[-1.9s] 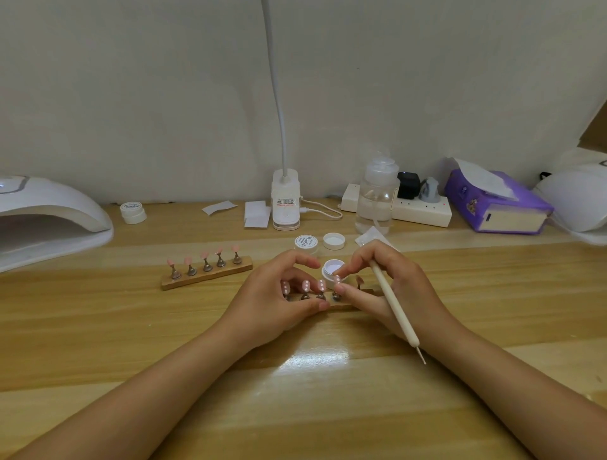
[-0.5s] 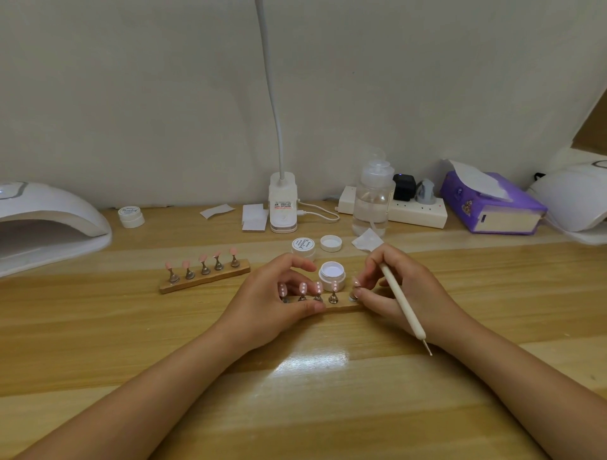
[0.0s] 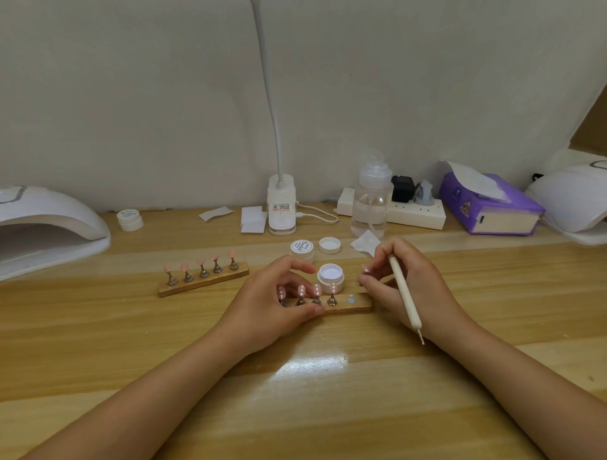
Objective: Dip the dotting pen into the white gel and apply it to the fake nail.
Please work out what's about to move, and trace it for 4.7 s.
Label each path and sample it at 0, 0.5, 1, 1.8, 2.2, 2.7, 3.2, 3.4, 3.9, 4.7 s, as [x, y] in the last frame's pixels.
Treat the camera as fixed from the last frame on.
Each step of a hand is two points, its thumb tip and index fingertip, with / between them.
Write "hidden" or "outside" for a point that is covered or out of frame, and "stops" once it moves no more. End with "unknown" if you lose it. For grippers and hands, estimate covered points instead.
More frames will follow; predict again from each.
cream dotting pen: [405, 293] [382, 307] [380, 312] [396, 276] [412, 258] [397, 237] [369, 243] [368, 242] [364, 242] [383, 238]
pink fake nail on metal stand: [366, 275] [332, 283] [328, 283] [297, 257] stops
left hand: [326, 309]/[319, 272] [336, 298]/[327, 280] [326, 294]/[323, 281] [297, 267]/[307, 262] [299, 267]/[310, 261] [299, 267]/[311, 263] stops
right hand: [356, 280]/[369, 267] [324, 285]/[342, 274] [318, 287]/[338, 275] [387, 225]/[376, 197] [388, 224]/[398, 208] [387, 204]/[367, 229] [340, 221]/[349, 259] [341, 221]/[351, 257] [337, 223]/[350, 261] [360, 209]/[345, 243]

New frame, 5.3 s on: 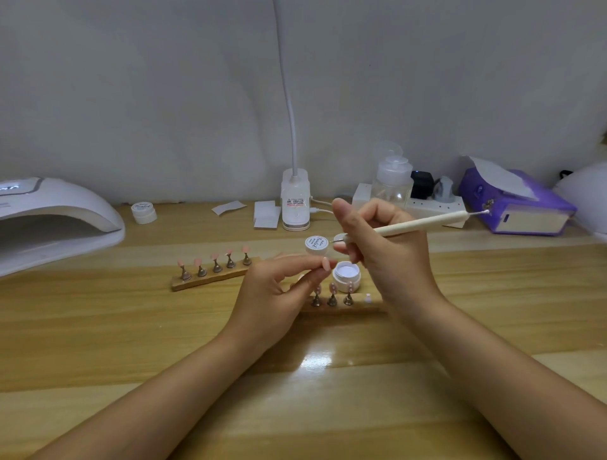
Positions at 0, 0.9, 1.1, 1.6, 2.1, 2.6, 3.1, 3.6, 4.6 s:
right hand: [338, 205]/[352, 236] [322, 232]/[343, 256] [322, 230]/[343, 256] [322, 233]/[343, 257] [323, 231]/[342, 256] [321, 233]/[342, 257] [321, 232]/[340, 255] [321, 233]/[339, 255] [347, 223]/[358, 235]

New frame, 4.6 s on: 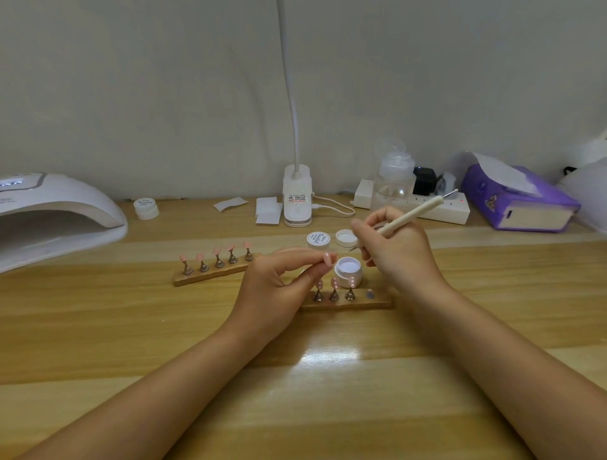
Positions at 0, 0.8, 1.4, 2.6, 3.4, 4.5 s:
cream dotting pen: [401, 221] [389, 230] [400, 224] [393, 226] stops
right hand: [349, 219]/[360, 231] [338, 225]/[363, 248] [352, 208]/[368, 238] [324, 230]/[345, 247] stops

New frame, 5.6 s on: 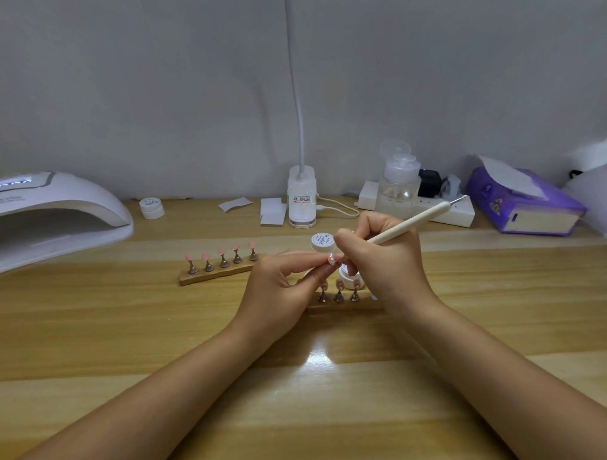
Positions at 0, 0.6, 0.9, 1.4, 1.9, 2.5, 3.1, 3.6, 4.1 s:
cream dotting pen: [399, 229] [400, 229] [400, 229] [400, 230] [400, 230] [400, 230] [418, 238] [380, 276] [451, 274]
pink fake nail on metal stand: [332, 260] [331, 260] [331, 260] [331, 260] [331, 260] [332, 259] [330, 257] [324, 252] [389, 254]
left hand: [337, 263]/[340, 239] [336, 265]/[339, 238] [335, 265]/[340, 242] [336, 263]/[339, 237] [336, 264]/[337, 237] [337, 263]/[338, 236] [333, 263]/[337, 243] [332, 261]/[337, 237] [347, 280]/[337, 238]
right hand: [334, 234]/[358, 255] [331, 236]/[355, 252] [332, 235]/[356, 252] [333, 235]/[356, 252] [333, 234]/[354, 251] [335, 235]/[356, 252] [376, 181]/[352, 216] [316, 258]/[326, 237] [381, 253]/[395, 234]

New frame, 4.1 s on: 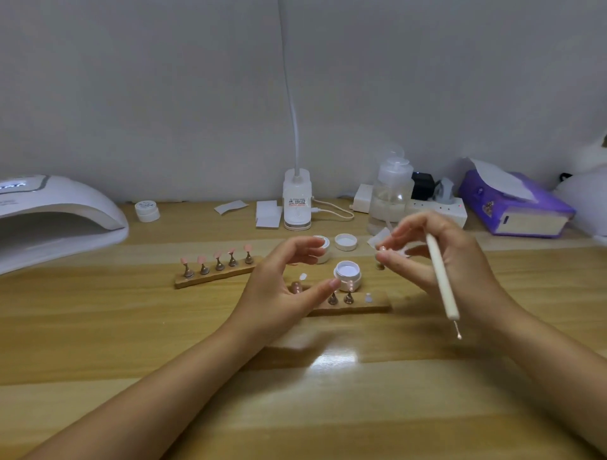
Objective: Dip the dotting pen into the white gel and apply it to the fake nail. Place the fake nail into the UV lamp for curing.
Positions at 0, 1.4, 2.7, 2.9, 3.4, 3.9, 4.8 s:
cream dotting pen: [442, 276] [416, 301] [375, 295] [375, 295] [375, 295] hidden hidden
wooden holder strip with white-dotted nails: [337, 305] [327, 267] outside outside outside outside outside
pink fake nail on metal stand: [381, 257] [358, 243] outside outside outside outside outside
left hand: [341, 283]/[331, 241] [324, 278]/[310, 243] outside outside outside outside outside
right hand: [374, 256]/[388, 237] [397, 285]/[387, 272] outside outside outside outside outside

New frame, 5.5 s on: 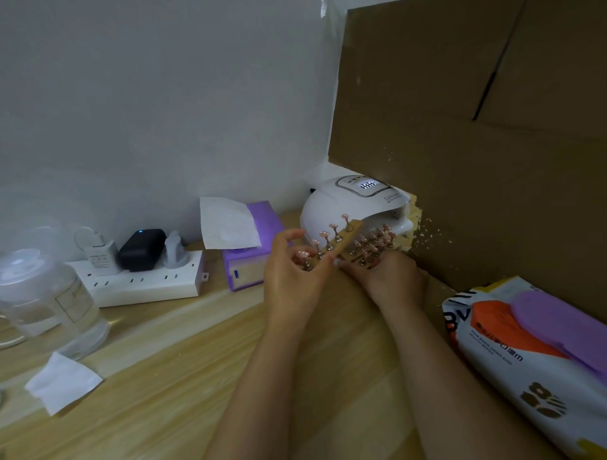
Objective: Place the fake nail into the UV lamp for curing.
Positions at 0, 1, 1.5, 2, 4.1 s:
pair of wooden holder strips with nails: [368, 248] [389, 230] hidden hidden hidden
left hand: [336, 251]/[309, 229] [331, 249]/[305, 230] [332, 252]/[307, 233] [337, 260]/[314, 235] [281, 230]/[283, 216]
right hand: [331, 256]/[368, 271] [389, 246]/[392, 242] [378, 240]/[390, 232] [381, 224]/[364, 235] [365, 238]/[357, 241]

